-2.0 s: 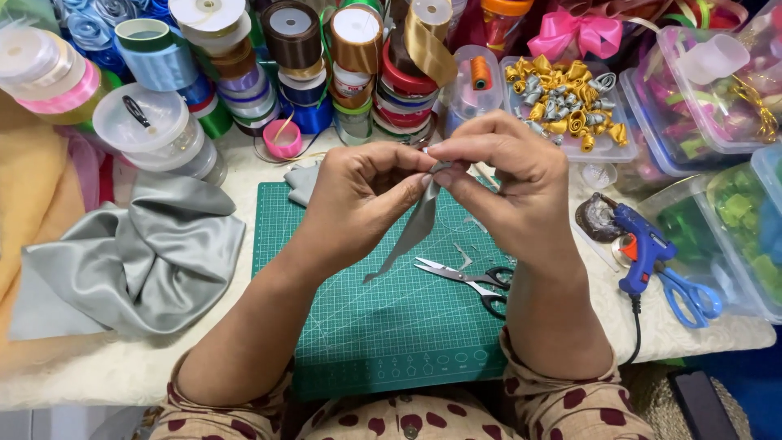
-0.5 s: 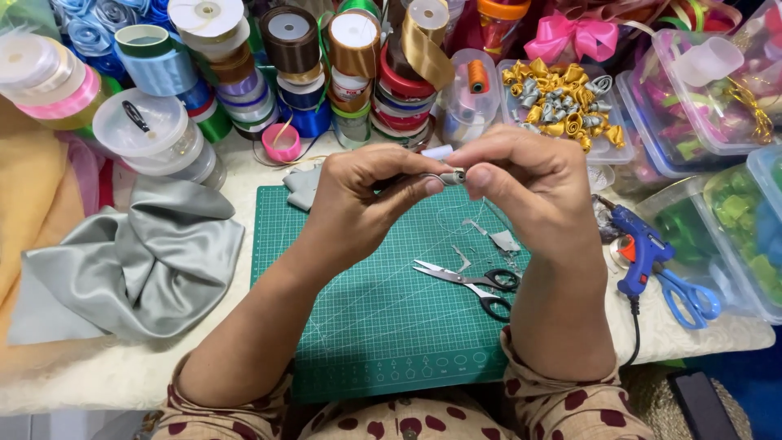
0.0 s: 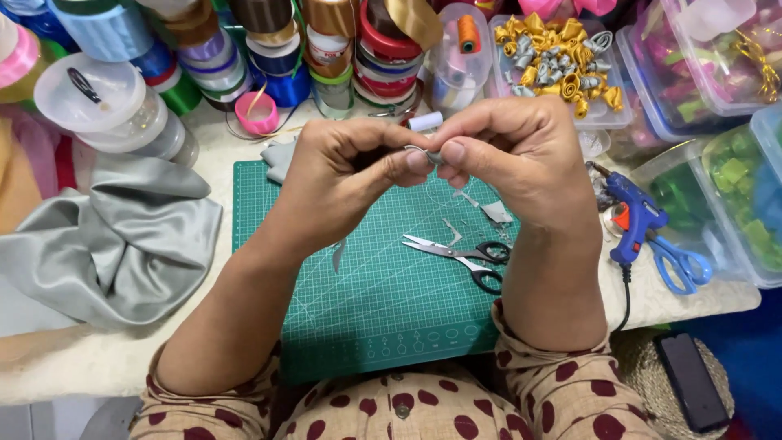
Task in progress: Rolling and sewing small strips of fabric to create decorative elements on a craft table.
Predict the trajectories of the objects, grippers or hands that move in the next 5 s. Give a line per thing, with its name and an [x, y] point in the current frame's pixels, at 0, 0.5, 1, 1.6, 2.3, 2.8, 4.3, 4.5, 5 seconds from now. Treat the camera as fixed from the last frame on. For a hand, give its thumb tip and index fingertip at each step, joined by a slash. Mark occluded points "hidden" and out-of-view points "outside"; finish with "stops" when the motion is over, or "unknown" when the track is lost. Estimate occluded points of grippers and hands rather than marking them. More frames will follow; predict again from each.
grey satin strip with rolled end: [428, 158] [414, 128] [307, 128] [179, 141] [168, 144] [261, 48] [389, 85] stops
sewing needle with white thread: hidden hidden hidden hidden [517, 193] hidden [392, 103] stops
left hand: [426, 161]/[438, 143] [410, 134]/[412, 129] [318, 89]/[315, 78] [110, 45]/[162, 71] [75, 42]/[144, 67] [255, 49]/[241, 46] [384, 90]/[386, 84] stops
right hand: [442, 145]/[431, 141] [501, 69]/[497, 67] [544, 145]/[538, 142] [551, 164]/[542, 161] [523, 184]/[516, 187] outside [402, 106]/[394, 94] stops

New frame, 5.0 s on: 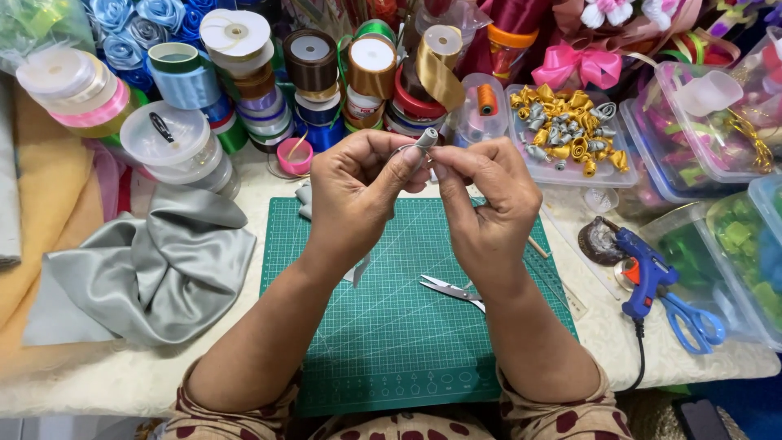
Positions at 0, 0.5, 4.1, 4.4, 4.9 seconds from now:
grey satin strip with rolled end: [425, 142] [436, 149] [186, 80] [422, 148] [427, 151]
left hand: [422, 148]/[422, 143] [432, 158]/[433, 153] [168, 64]/[173, 65] [408, 152]/[409, 152] [419, 163]/[420, 159]
right hand: [439, 158]/[434, 149] [446, 160]/[444, 154] [662, 153]/[635, 182] [452, 174]/[444, 164] [439, 170]/[437, 159]

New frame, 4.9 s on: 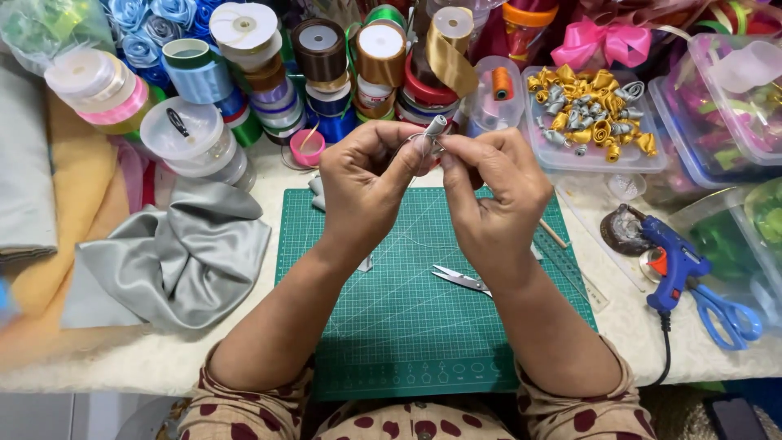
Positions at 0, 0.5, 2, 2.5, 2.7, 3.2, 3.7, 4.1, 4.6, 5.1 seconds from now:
grey satin strip with rolled end: [434, 130] [435, 132] [343, 82] [60, 69] outside [129, 90] [413, 115] [407, 114] [404, 113] [413, 127]
sewing needle with white thread: [437, 144] [437, 144] [737, 237] [604, 192] [572, 181] [518, 163] [400, 157] [415, 146] stops
left hand: [425, 142]/[427, 138] [426, 145]/[428, 140] [343, 93]/[342, 88] [60, 80]/[63, 80] outside/[4, 114] [100, 62]/[108, 66] [397, 118]/[400, 116] [395, 117]/[399, 116] [395, 116]/[396, 114] [406, 131]/[408, 129]
right hand: [446, 149]/[444, 137] [446, 151]/[444, 137] outside unknown

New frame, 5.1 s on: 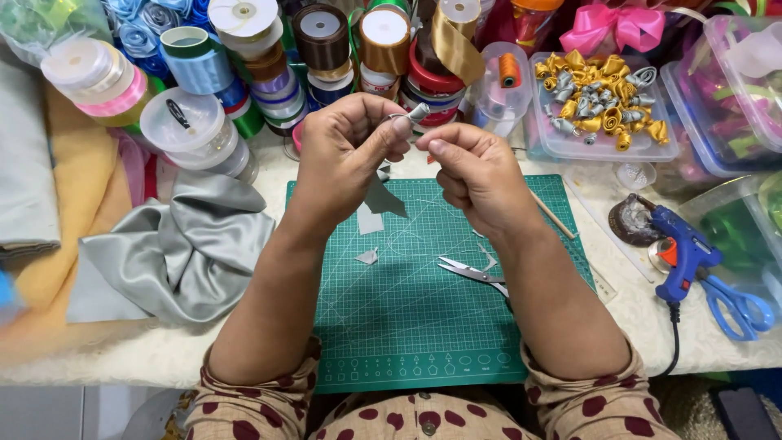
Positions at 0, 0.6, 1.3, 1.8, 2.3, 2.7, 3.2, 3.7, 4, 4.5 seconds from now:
grey satin strip with rolled end: [413, 116] [439, 185] [434, 116] [438, 115] [447, 151] [413, 156] [431, 194] [432, 193] [424, 123] [424, 122]
sewing needle with white thread: [420, 138] [434, 164] [436, 125] [445, 127] [441, 140] [426, 150] [433, 161] [439, 161] [421, 144] [434, 142]
left hand: [406, 120]/[408, 118] [429, 182]/[434, 183] [426, 121]/[435, 126] [427, 120]/[433, 125] [433, 151]/[436, 157] [423, 156]/[424, 165] [421, 181]/[425, 187] [424, 191]/[428, 193] [415, 132]/[420, 137] [416, 120]/[425, 126]
right hand: [434, 142]/[420, 138] [440, 155]/[428, 156] [444, 129]/[438, 126] [458, 125]/[450, 127] [451, 130]/[446, 128] [438, 146]/[422, 150] [439, 152]/[429, 166] [442, 159]/[429, 170] [441, 150]/[417, 154] [457, 143]/[433, 153]

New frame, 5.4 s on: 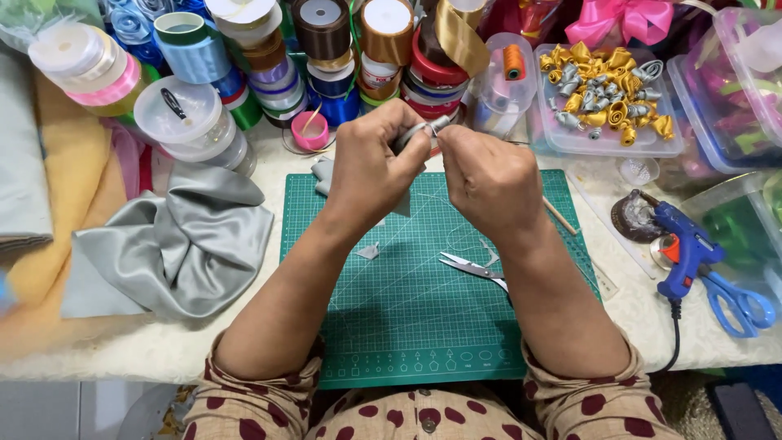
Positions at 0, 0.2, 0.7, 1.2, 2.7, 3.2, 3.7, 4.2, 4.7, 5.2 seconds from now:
grey satin strip with rolled end: [430, 126] [440, 126] [431, 123] [450, 123] [464, 135] [454, 121] [449, 117] [244, 119] [76, 128] [27, 164]
sewing needle with white thread: [436, 132] [438, 136] [433, 131] [450, 140] [466, 128] [461, 131] [454, 127] [573, 126] [646, 116] [663, 110]
left hand: [428, 135]/[429, 145] [424, 130]/[430, 141] [429, 133]/[431, 146] [439, 125]/[446, 135] [457, 145]/[468, 143] [447, 127]/[457, 131] [440, 120]/[446, 125] [220, 50]/[233, 58] outside/[20, 65] outside
right hand: [449, 135]/[435, 146] [449, 131]/[438, 142] [437, 136]/[433, 142] [458, 127]/[451, 115] [463, 135]/[471, 118] [474, 129]/[456, 127] [471, 123]/[457, 125] [588, 126]/[582, 131] [658, 114]/[652, 121] [668, 110]/[675, 119]

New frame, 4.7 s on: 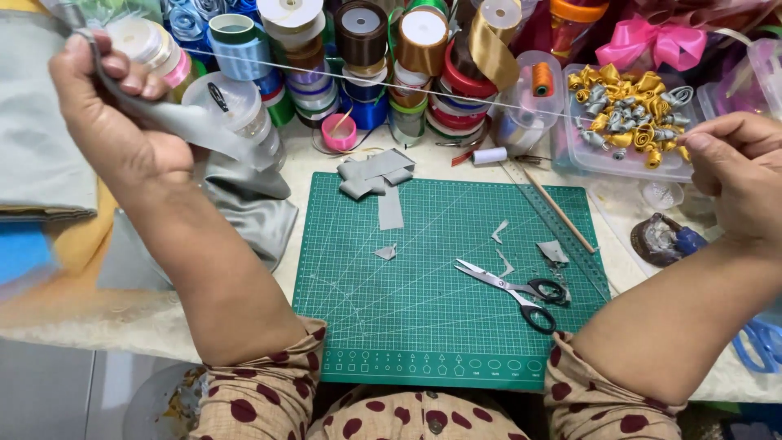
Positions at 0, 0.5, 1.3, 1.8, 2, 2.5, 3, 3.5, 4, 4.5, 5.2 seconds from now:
grey satin strip with rolled end: [141, 108] [90, 139] [430, 171] [481, 126] [482, 126] [483, 128] [487, 134] [485, 134] [485, 134] [485, 139] [457, 177]
sewing needle with white thread: [679, 134] [696, 131] [528, 146] [481, 144] [481, 143] [482, 143] [487, 146] [483, 144] [486, 146] [483, 150] [496, 168]
left hand: [80, 44]/[101, 47] outside/[6, 103] [449, 122]/[452, 137] [471, 133]/[475, 149] [470, 132]/[473, 149] [473, 137]/[476, 148] [480, 143]/[478, 155] [478, 142]/[478, 155] [477, 142]/[478, 155] [476, 148]/[474, 162] [498, 176]/[489, 189]
right hand: [692, 134]/[685, 140] [701, 131]/[708, 141] [553, 130]/[566, 130] [485, 149]/[489, 138] [487, 147]/[487, 135] [491, 147]/[488, 140] [493, 149]/[492, 149] [490, 148]/[492, 153] [493, 147]/[490, 150] [484, 164]/[504, 144] [503, 168]/[501, 154]

